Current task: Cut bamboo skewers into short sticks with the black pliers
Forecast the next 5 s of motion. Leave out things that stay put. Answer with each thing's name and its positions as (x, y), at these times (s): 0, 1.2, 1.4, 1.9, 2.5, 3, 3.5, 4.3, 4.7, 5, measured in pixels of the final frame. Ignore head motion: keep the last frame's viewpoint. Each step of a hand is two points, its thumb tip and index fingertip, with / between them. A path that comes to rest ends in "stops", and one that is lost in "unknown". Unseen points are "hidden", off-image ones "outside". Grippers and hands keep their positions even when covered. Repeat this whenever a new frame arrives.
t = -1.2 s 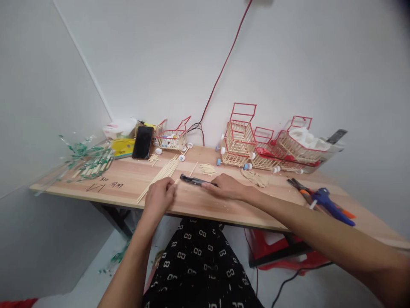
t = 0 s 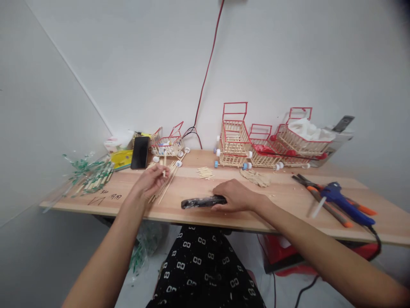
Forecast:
black pliers: (202, 202) (219, 161) (219, 161) (219, 161) (213, 164) (216, 162) (213, 163) (210, 181) (201, 181) (199, 182)
bamboo skewer: (165, 161) (210, 178) (210, 179) (210, 179) (207, 176) (208, 179) (207, 178) (189, 161) (193, 164) (191, 167)
short bamboo stick: hidden (208, 185) (207, 186) (208, 185) (207, 183) (207, 182) (205, 182) (183, 174) (186, 178) hidden
left hand: (166, 168)/(163, 169) (210, 185)/(210, 189) (210, 185)/(211, 188) (212, 185)/(211, 189) (210, 181)/(208, 189) (210, 187)/(213, 186) (211, 188)/(211, 187) (188, 178)/(188, 186) (187, 183)/(189, 194) (183, 185)/(185, 196)
right hand: (211, 207)/(220, 201) (209, 172)/(212, 180) (208, 173)/(212, 180) (208, 173)/(211, 181) (206, 176)/(209, 180) (207, 175)/(211, 178) (206, 176)/(209, 179) (213, 188)/(218, 202) (202, 186)/(206, 199) (199, 188)/(207, 200)

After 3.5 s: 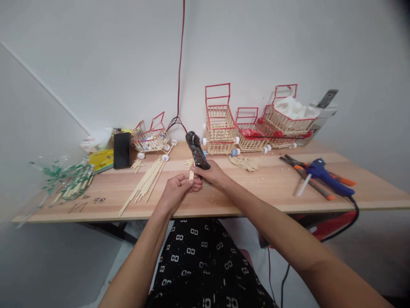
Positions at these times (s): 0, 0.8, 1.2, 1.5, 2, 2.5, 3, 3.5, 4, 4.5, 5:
black pliers: (198, 154) (195, 173) (185, 175) (182, 175) (176, 181) (175, 183) (173, 184) (183, 169) (196, 160) (215, 147) (211, 147)
bamboo skewer: (192, 170) (169, 154) (174, 158) (173, 161) (171, 171) (168, 173) hidden hidden hidden hidden hidden
short bamboo stick: (191, 175) (163, 170) (168, 173) hidden hidden hidden hidden hidden hidden hidden hidden
left hand: (196, 180)/(197, 179) (169, 173)/(171, 181) (170, 178)/(173, 189) (166, 181)/(169, 192) (159, 192)/(163, 195) (158, 193)/(162, 193) (158, 194)/(161, 197) (142, 183)/(145, 189) (153, 178)/(154, 183) (186, 160)/(187, 162) (168, 166)/(167, 172)
right hand: (191, 168)/(195, 171) (197, 180)/(205, 194) (185, 180)/(192, 192) (182, 182)/(194, 192) (175, 187)/(194, 197) (174, 187)/(193, 196) (173, 189)/(193, 197) (185, 172)/(193, 187) (200, 160)/(196, 177) (221, 148)/(206, 161) (216, 150)/(203, 163)

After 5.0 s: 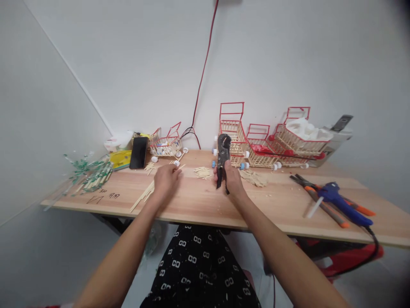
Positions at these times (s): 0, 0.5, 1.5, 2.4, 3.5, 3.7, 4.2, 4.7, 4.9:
black pliers: (223, 157) (215, 162) (211, 164) (213, 164) (213, 164) (217, 162) (224, 159) (221, 160) (220, 161)
bamboo skewer: hidden hidden hidden hidden hidden (196, 172) (211, 176) (211, 176) (210, 173)
left hand: (180, 171)/(179, 177) (163, 182)/(163, 189) (164, 181)/(165, 183) (171, 179)/(170, 180) (168, 176)/(168, 175) (193, 174)/(193, 182) (211, 182)/(214, 190) (213, 187)/(215, 197) (210, 183)/(211, 193)
right hand: (227, 161)/(214, 172) (219, 166)/(209, 177) (215, 170)/(208, 181) (214, 168)/(207, 178) (212, 168)/(206, 176) (209, 169)/(205, 172) (212, 168)/(213, 177) (210, 170)/(213, 177) unknown

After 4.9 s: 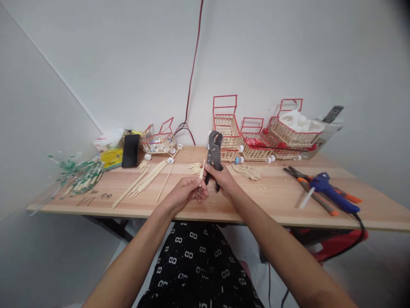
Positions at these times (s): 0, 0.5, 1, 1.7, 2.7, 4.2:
black pliers: (214, 156) (211, 158) (211, 159) (210, 159) (205, 177) (189, 185)
bamboo skewer: (203, 169) (202, 171) (201, 172) (201, 173) (183, 164) (184, 177)
short bamboo stick: (201, 175) (200, 177) (200, 178) (200, 179) (180, 171) hidden
left hand: (204, 180)/(205, 190) (204, 175)/(205, 186) (202, 182)/(204, 189) (199, 176)/(203, 182) (181, 176)/(181, 181) (172, 193)/(175, 194)

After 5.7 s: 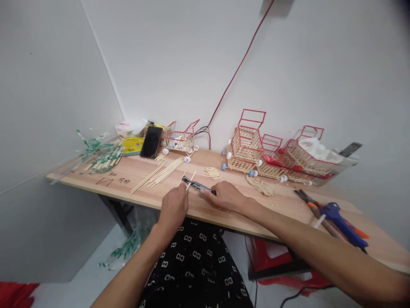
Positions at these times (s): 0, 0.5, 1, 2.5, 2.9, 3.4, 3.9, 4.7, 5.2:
black pliers: (198, 186) (196, 187) (205, 186) (233, 166) (234, 166) (231, 166) (232, 165) (251, 160) (246, 160)
left hand: (186, 191)/(186, 194) (184, 193)/(184, 194) (175, 188)/(175, 194) (223, 180)/(226, 185) (227, 182)/(224, 184) (225, 180)/(227, 186) (228, 182)/(225, 186) (211, 166)/(209, 171) (179, 180)/(175, 188)
right hand: (200, 190)/(215, 202) (198, 191)/(214, 203) (209, 191)/(222, 203) (224, 176)/(227, 182) (225, 177)/(223, 178) (223, 178)/(223, 179) (225, 176)/(222, 176) (242, 165)/(235, 164) (237, 167)/(231, 165)

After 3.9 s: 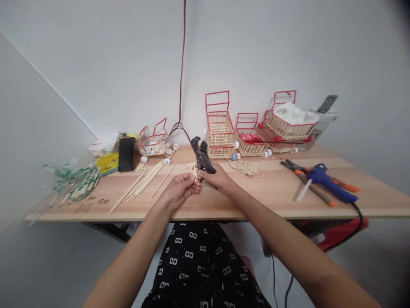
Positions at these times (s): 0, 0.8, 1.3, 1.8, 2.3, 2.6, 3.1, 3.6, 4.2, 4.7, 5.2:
black pliers: (202, 157) (220, 147) (216, 149) (214, 150) (205, 158) (205, 157) (209, 153) (210, 153) (205, 157) stops
bamboo skewer: (163, 181) (165, 177) (166, 175) (163, 177) (180, 164) (198, 168) (201, 160) (201, 161) (198, 166) stops
short bamboo stick: (195, 175) hidden hidden hidden (173, 182) (195, 179) stops
left hand: (198, 177)/(199, 181) (187, 163)/(187, 169) (155, 187)/(154, 196) (142, 193)/(146, 195) (177, 185)/(174, 187) (199, 180)/(198, 181) (198, 179)/(207, 179) (200, 180)/(205, 180) (198, 177)/(204, 181) (200, 183)/(202, 185) (198, 181)/(201, 185)
right hand: (197, 171)/(197, 171) (210, 155)/(206, 155) (207, 158)/(204, 158) (206, 160)/(203, 159) (199, 168)/(196, 167) (197, 169)/(197, 170) (198, 166)/(202, 170) (198, 165)/(202, 170) (196, 168)/(203, 174) stops

